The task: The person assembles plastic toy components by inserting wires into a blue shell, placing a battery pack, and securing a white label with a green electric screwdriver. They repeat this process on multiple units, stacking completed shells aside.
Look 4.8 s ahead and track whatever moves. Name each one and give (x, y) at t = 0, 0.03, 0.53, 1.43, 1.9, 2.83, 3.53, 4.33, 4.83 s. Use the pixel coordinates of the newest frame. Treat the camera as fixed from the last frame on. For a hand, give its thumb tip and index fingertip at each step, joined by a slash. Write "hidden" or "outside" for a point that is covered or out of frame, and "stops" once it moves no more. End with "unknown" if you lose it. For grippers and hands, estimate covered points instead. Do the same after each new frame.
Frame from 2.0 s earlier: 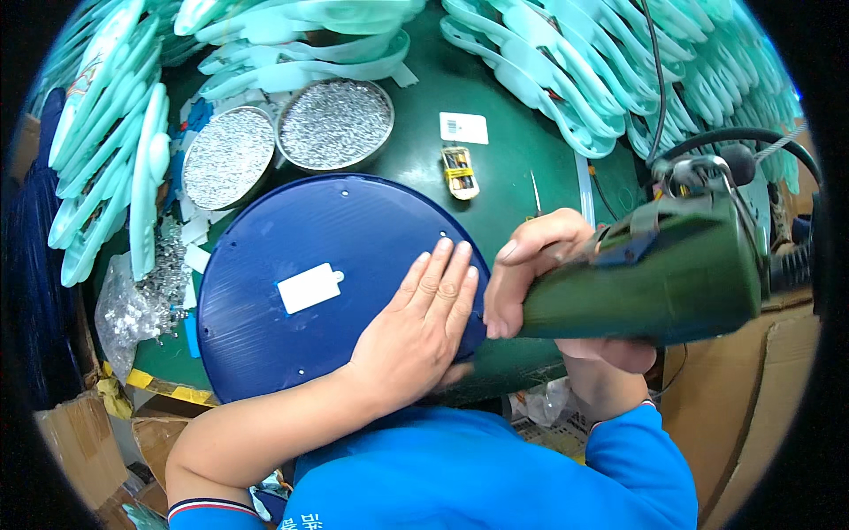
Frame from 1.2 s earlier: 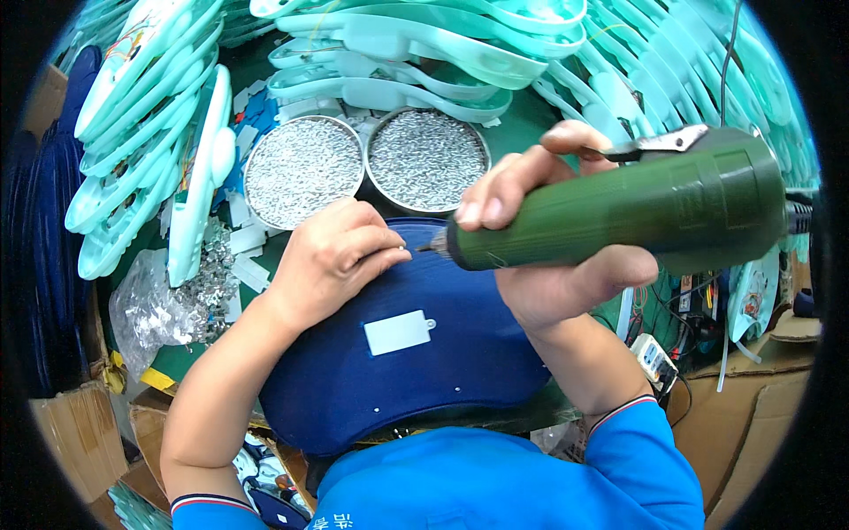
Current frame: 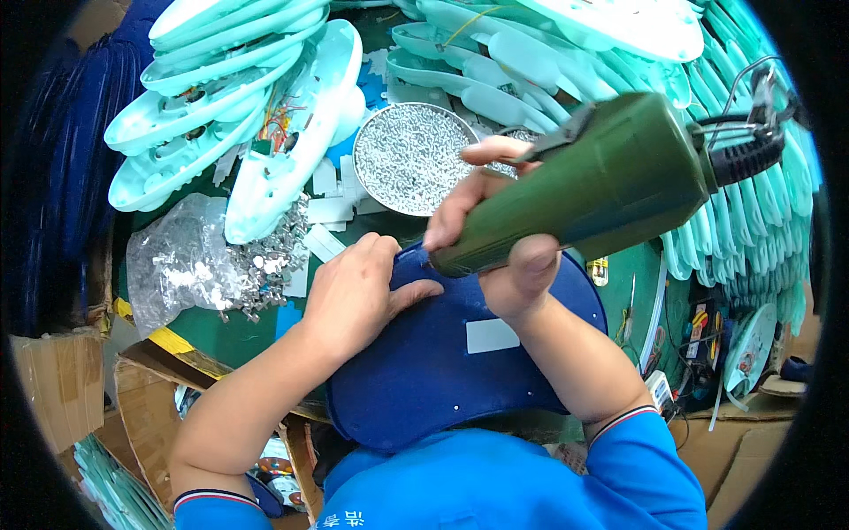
green electric screwdriver: (577, 188) (581, 189) (594, 201) (505, 368) (482, 332) (475, 446) (706, 286) (688, 264) (688, 264)
blue toy shell with white cover: (458, 344) (457, 345) (448, 350) (448, 350) (448, 357) (437, 287) (367, 279) hidden hidden
left hand: (427, 290)/(387, 262) (420, 277)/(386, 252) (402, 181)/(398, 175) (352, 348)/(341, 339) (363, 361)/(337, 359) (376, 417)/(333, 388) (203, 418)/(187, 353) (100, 353)/(93, 341) (64, 246)/(48, 220)
right hand: (547, 255)/(461, 149) (565, 243)/(473, 147) (592, 250)/(503, 143) (475, 491)/(353, 228) (364, 454)/(336, 266) outside/(318, 411) (719, 269)/(695, 237) (440, 54)/(436, 13) outside

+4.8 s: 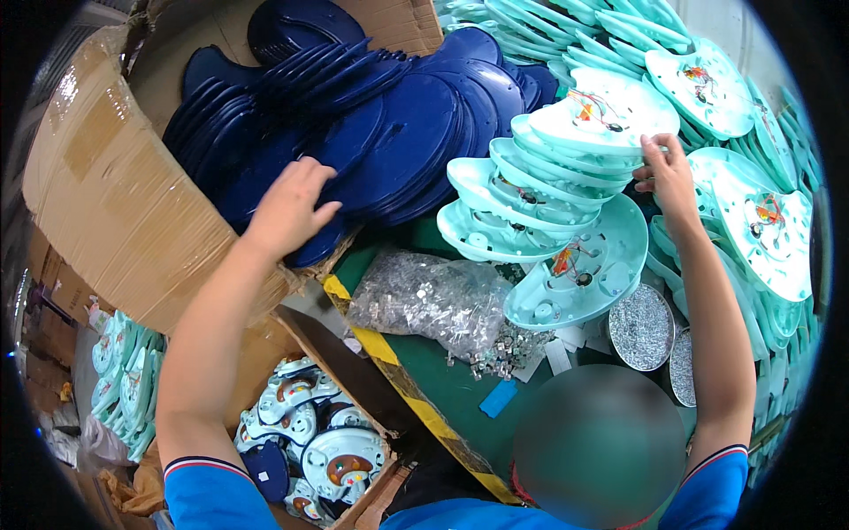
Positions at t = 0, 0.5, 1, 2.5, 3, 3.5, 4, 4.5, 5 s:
blue shell with open battery slot: (391, 146) (396, 138) (471, 139) (516, 433) (566, 436) (577, 443) (594, 449) (627, 452) (611, 451)
mint toy shell with wiring: (604, 113) (674, 383) (600, 443) (632, 451) stops
left hand: (331, 204)/(329, 171) (386, 138)/(335, 129) (432, 251)/(433, 157) (390, 392)/(483, 385) (484, 402)/(552, 400) (520, 432)/(555, 411) (536, 442)/(566, 401) (593, 457)/(594, 420) (585, 471)/(578, 407)
right hand: (648, 137)/(643, 145) (748, 381)/(755, 349) (681, 445)/(682, 429) (554, 454)/(563, 442) (585, 466)/(584, 456) (570, 461)/(585, 448) (608, 431)/(622, 422) (605, 455)/(611, 445) (593, 459)/(602, 453)

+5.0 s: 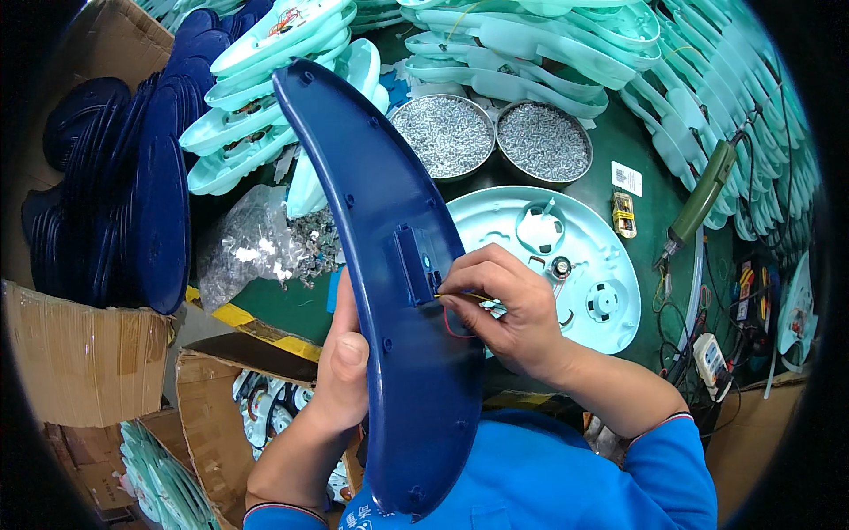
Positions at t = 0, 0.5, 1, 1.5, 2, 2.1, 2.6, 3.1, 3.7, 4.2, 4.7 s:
blue shell with open battery slot: (405, 285) (400, 292) (547, 226) (532, 234) (507, 248) (507, 252) (498, 266) (498, 261) (592, 204) (500, 223) (472, 226)
yellow and black battery pack: (624, 215) (624, 215) (624, 215) (624, 215) (624, 215) (624, 215) (624, 215) (624, 215) (624, 215) (619, 208) (514, 207)
small metal battery contact: hidden hidden hidden hidden (343, 239) (370, 236) (462, 253) (459, 265) hidden hidden hidden
left hand: (341, 327)/(386, 256) (334, 312)/(388, 281) (389, 313)/(383, 298) (353, 238)/(346, 234) (357, 247)/(347, 243) (371, 251)/(364, 246) (453, 263)/(446, 250) (442, 270)/(377, 168) (569, 358)/(518, 179) (481, 304)/(502, 240) (522, 335)/(534, 319)
right hand: (449, 302)/(450, 291) (442, 332)/(439, 303) (671, 210)/(556, 176) (659, 220)/(559, 196) (622, 222)/(525, 217) (615, 225)/(524, 222) (579, 229)/(491, 243) (587, 246)/(492, 243) (602, 337)/(532, 188) (612, 221)/(631, 202) (515, 222)/(501, 191)

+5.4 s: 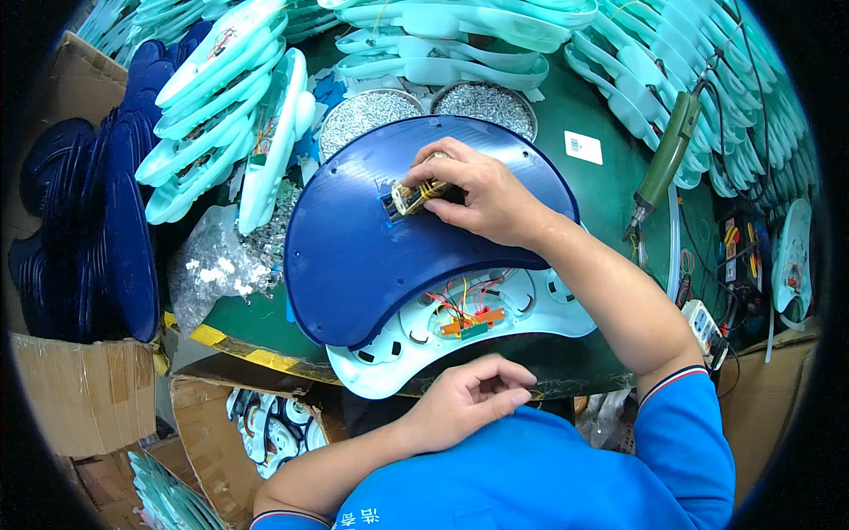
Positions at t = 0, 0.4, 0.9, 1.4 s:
yellow and black battery pack: (418, 193) (417, 192) (420, 191) (575, 168)
left hand: (516, 391)/(524, 377) (440, 339)/(471, 338) (474, 358)/(501, 358) (309, 256)/(276, 237)
right hand: (432, 206)/(411, 184) (429, 204)/(407, 181) (429, 204)/(411, 177) (570, 173)/(575, 154)

